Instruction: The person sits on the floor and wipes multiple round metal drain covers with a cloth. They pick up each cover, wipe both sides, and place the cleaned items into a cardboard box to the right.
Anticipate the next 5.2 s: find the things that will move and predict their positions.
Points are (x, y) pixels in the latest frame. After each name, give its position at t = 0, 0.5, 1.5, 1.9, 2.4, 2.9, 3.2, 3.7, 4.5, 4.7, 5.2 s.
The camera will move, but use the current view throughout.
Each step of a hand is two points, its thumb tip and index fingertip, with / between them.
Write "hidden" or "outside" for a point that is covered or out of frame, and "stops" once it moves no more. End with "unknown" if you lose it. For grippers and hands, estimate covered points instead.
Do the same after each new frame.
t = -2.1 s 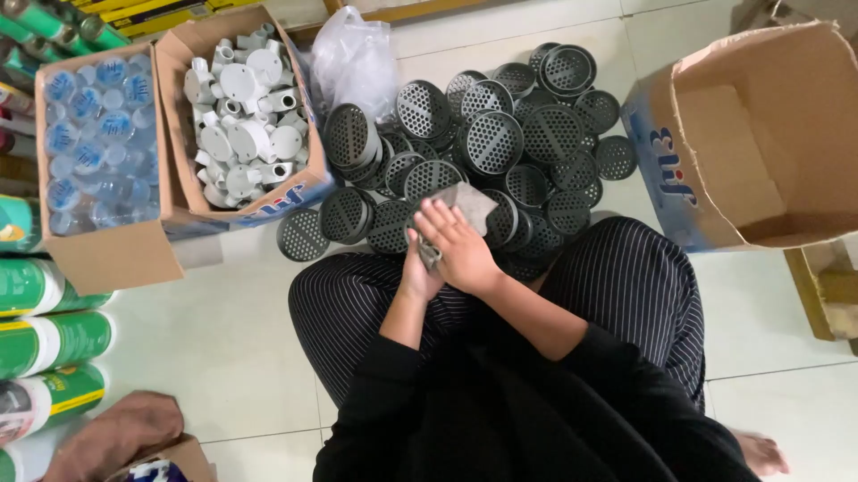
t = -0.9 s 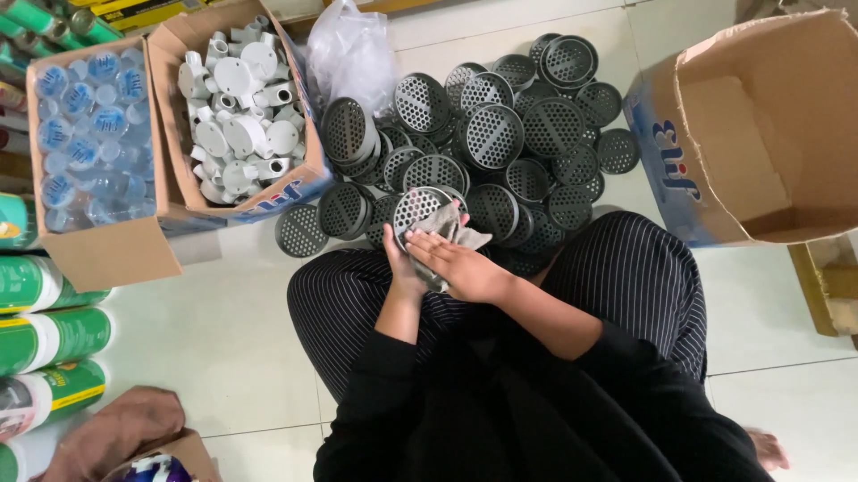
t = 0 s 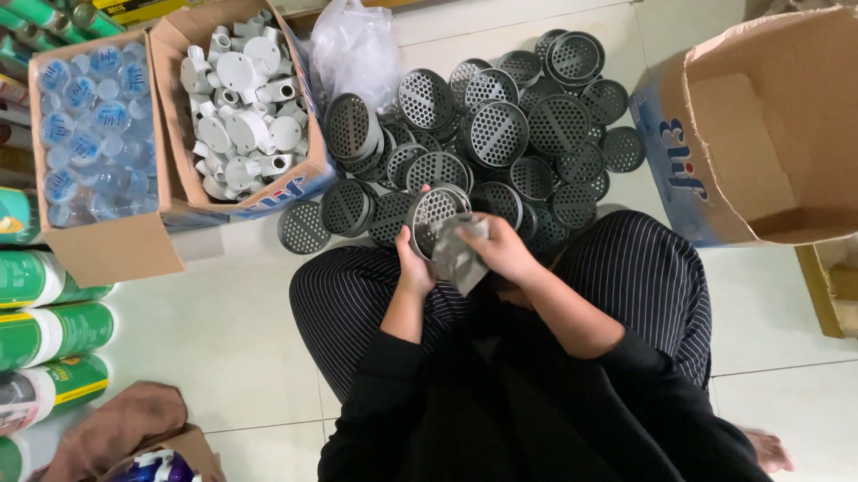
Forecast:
grey wiping cloth: (459, 252) (438, 203) (457, 224) (440, 238) (466, 224) (463, 237) (459, 230) (475, 228) (474, 232) (458, 236) (472, 228)
large round perforated drain cover: (438, 222) (444, 225) (443, 224) (441, 221) (460, 239) (449, 244) (461, 238) (460, 238) (455, 232) (456, 244) (453, 232)
left hand: (402, 220)/(427, 185) (401, 219)/(438, 208) (401, 210)/(443, 198) (433, 221)/(454, 213) (441, 230)/(461, 219) (446, 287)/(417, 207) (419, 226)/(458, 201) (452, 266)/(429, 194) (451, 277)/(435, 196) (440, 241)/(448, 204) (439, 253)/(428, 191)
right hand: (449, 238)/(450, 233) (419, 262)/(412, 227) (468, 218)/(466, 224) (424, 266)/(407, 227) (452, 219)/(453, 197) (453, 211)/(447, 202) (459, 219)/(460, 204) (462, 208)/(458, 195) (464, 207)/(465, 192) (457, 223)/(455, 209) (466, 206)/(464, 193)

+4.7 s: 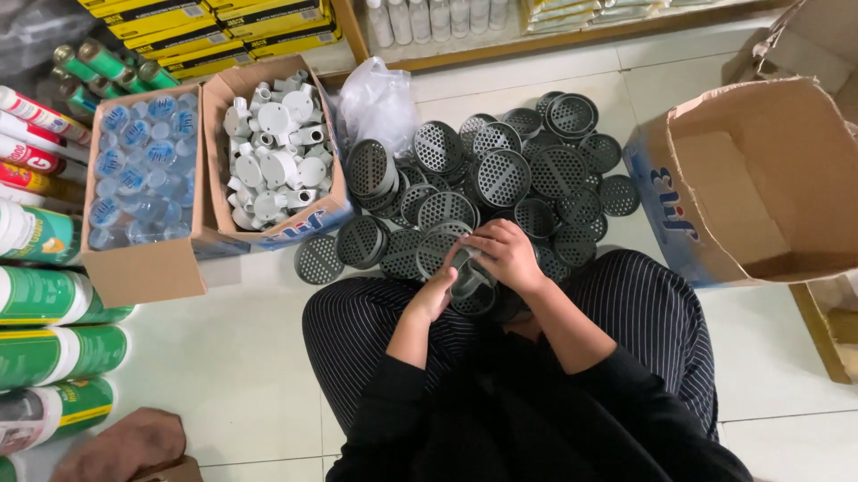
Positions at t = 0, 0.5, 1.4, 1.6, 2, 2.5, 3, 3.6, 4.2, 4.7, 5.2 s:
grey wiping cloth: (468, 262) (481, 258) (477, 263) (482, 267) (466, 267) (475, 235) (462, 259) (474, 233) (487, 250) (620, 216) (680, 194)
large round perforated drain cover: (466, 272) (463, 262) (460, 269) (467, 269) (469, 276) (478, 256) (471, 289) (478, 276) (467, 248) (610, 203) (673, 197)
left hand: (452, 267)/(459, 237) (451, 278)/(442, 224) (448, 276)/(441, 224) (466, 288)/(460, 235) (459, 265)/(456, 232) (481, 295)/(453, 230) (448, 252)/(473, 245) (486, 321)/(473, 246) (493, 284)/(443, 229) (587, 259)/(582, 198) (569, 247)/(568, 216)
right hand: (468, 251)/(466, 238) (475, 237)/(474, 226) (469, 243)/(473, 236) (471, 244)/(473, 237) (468, 251)/(458, 242) (492, 229)/(484, 214) (458, 282)/(444, 265) (481, 246)/(478, 233) (472, 251)/(470, 232) (599, 238)/(611, 211) (665, 187)/(670, 181)

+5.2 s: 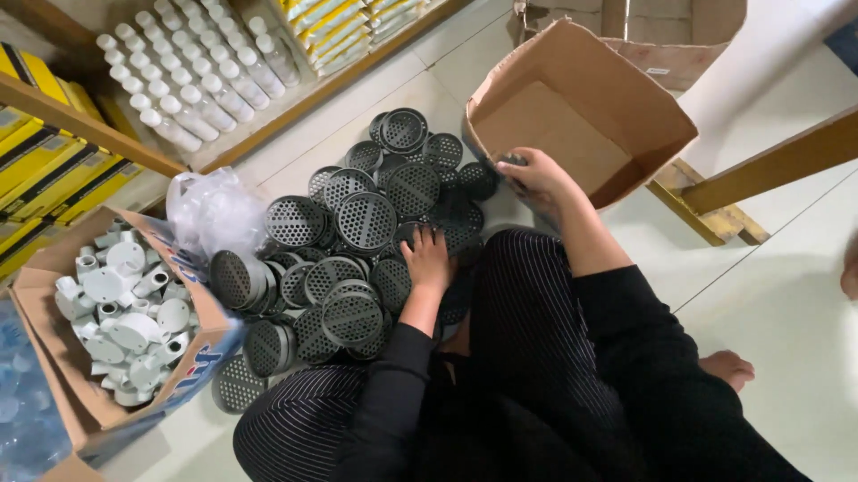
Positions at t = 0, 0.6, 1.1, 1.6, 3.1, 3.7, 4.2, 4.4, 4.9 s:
grey wiping cloth: (513, 171) (492, 162) (485, 165) (468, 176) (342, 310) (349, 300) (347, 334) (349, 312) (351, 280)
large round perforated drain cover: (516, 169) (494, 159) (482, 105) (499, 150) stops
small round perforated drain cover: (477, 181) (477, 181) (458, 213) (402, 250) (369, 313) (366, 312) (357, 333) (358, 326) (366, 298)
open cardboard box with blue print: (574, 118) (553, 115) (546, 112) (535, 137) (510, 154) stops
left hand: (454, 258)/(439, 231) (476, 243)/(474, 211) (461, 229)/(463, 219) (385, 253)/(384, 249) (372, 323)/(360, 305) (371, 332)/(366, 320) (361, 328)/(364, 337) (366, 328)/(370, 323) (370, 311)/(366, 302)
right hand: (497, 172)/(502, 162) (492, 159)/(492, 157) (471, 182)/(483, 157) (459, 180)/(457, 161) (344, 327)/(347, 316) (353, 271)/(352, 293) (334, 344)/(336, 336) (339, 316)/(342, 306) (358, 261)/(349, 285)

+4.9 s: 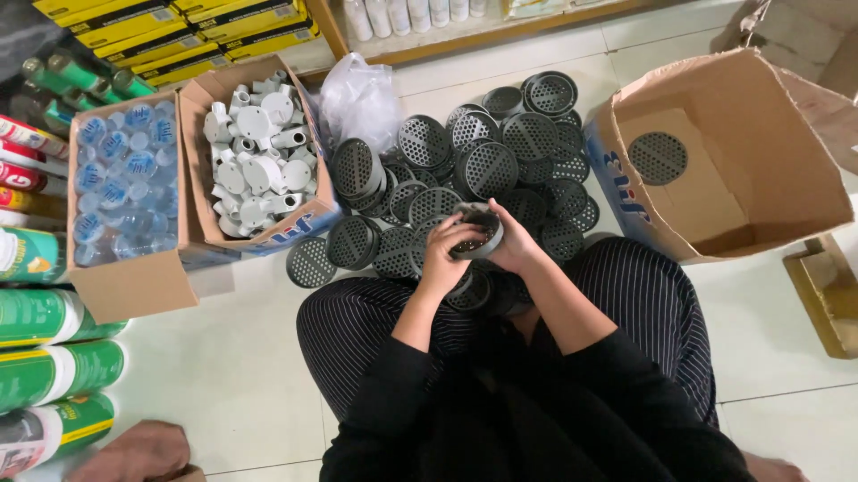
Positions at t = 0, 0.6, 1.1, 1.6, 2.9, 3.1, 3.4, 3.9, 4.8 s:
grey wiping cloth: (472, 212) (492, 239) (474, 213) (477, 220) (473, 221) (462, 233) (459, 242) (454, 250) (451, 267)
small round perforated drain cover: (476, 234) (468, 248) (480, 250) (470, 249) (463, 233) (459, 250) (461, 257) (447, 245) (451, 249)
left hand: (481, 246)/(485, 236) (476, 251)/(474, 243) (490, 262)/(491, 241) (474, 248)/(478, 239) (442, 230)/(440, 208) (429, 238)/(449, 214) (432, 232)/(467, 221) (407, 232)/(440, 213) (414, 244)/(438, 221)
right hand: (487, 196)/(467, 216) (454, 256)/(453, 250) (483, 211)/(482, 206) (480, 237)/(479, 212) (482, 237)/(472, 202) (480, 245)/(461, 215) (476, 252)/(461, 234) (482, 261)/(462, 253) (454, 274)/(447, 257)

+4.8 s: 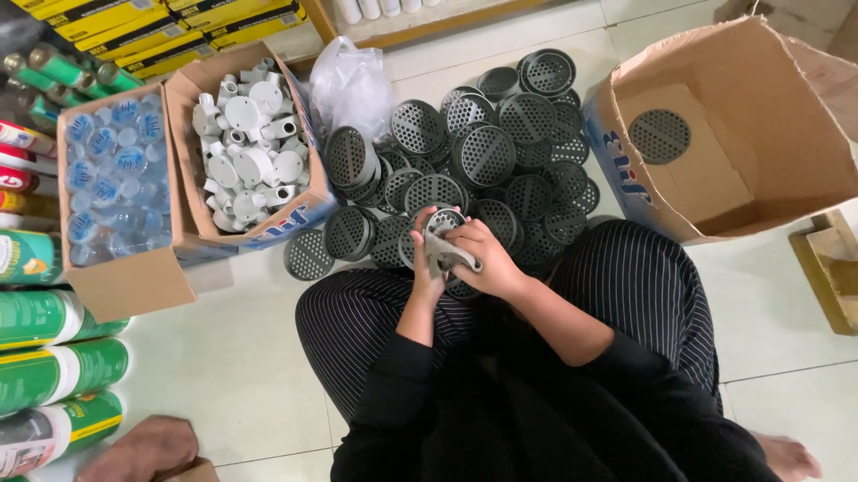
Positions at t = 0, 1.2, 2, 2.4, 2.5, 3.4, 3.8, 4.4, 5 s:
grey wiping cloth: (448, 254) (444, 236) (469, 226) (633, 130) (630, 135) (489, 198) (452, 234) (503, 205) (426, 267)
small round perforated drain cover: (446, 237) (440, 228) (447, 210) (628, 103) (621, 121) (667, 158) stops
large round perforated drain cover: (345, 157) (345, 157) (345, 157) (345, 157) (340, 155) (459, 211) (463, 224) (467, 219) (455, 223)
left hand: (409, 233)/(433, 208) (411, 242)/(424, 207) (434, 216)/(432, 188) (384, 186)/(372, 172) (374, 187)/(353, 165) (469, 239)/(468, 231) (458, 237)/(459, 225) (446, 241)/(446, 203) (416, 232)/(442, 220)
right hand: (451, 262)/(443, 245) (449, 257)/(439, 238) (484, 242)/(467, 219) (625, 163)/(630, 129) (626, 165)/(635, 124) (478, 192)/(464, 174) (463, 240)/(444, 195) (495, 193)/(491, 177) (428, 276)/(406, 248)

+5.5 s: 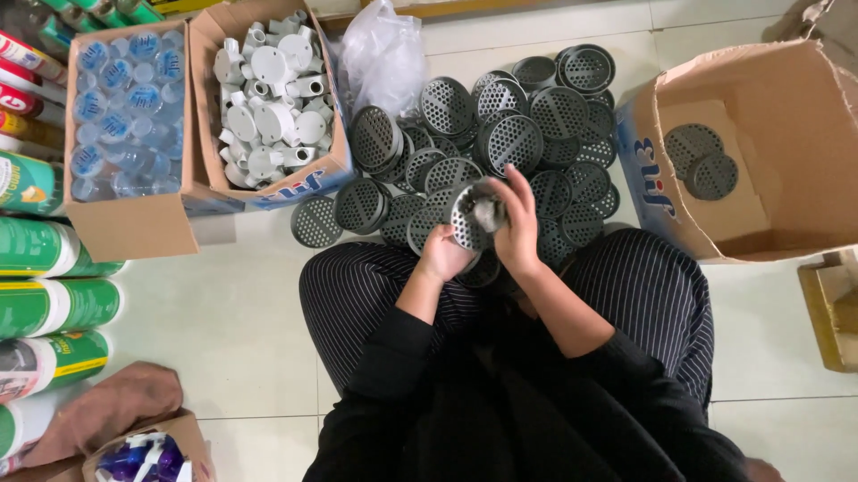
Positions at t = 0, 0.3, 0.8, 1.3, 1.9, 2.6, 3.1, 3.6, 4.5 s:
grey wiping cloth: (488, 210) (445, 240) (458, 216) (458, 217) (432, 258) (498, 213) (509, 196) (511, 213) (493, 217)
large round perforated drain cover: (476, 216) (462, 220) (461, 224) (464, 229) (449, 218) (478, 229) (487, 238) (476, 231) (473, 223)
left hand: (453, 223)/(476, 201) (428, 201)/(471, 196) (436, 206)/(474, 196) (435, 207)/(473, 199) (409, 210)/(438, 178) (496, 256)/(468, 191) (494, 267)/(482, 194) (466, 225)/(469, 207) (476, 227)/(473, 215)
right hand: (497, 204)/(494, 177) (454, 250)/(443, 207) (462, 225)/(458, 189) (464, 220)/(456, 186) (441, 262)/(435, 229) (493, 208)/(491, 204) (499, 196)/(493, 201) (499, 192)/(492, 197) (496, 212)/(488, 193)

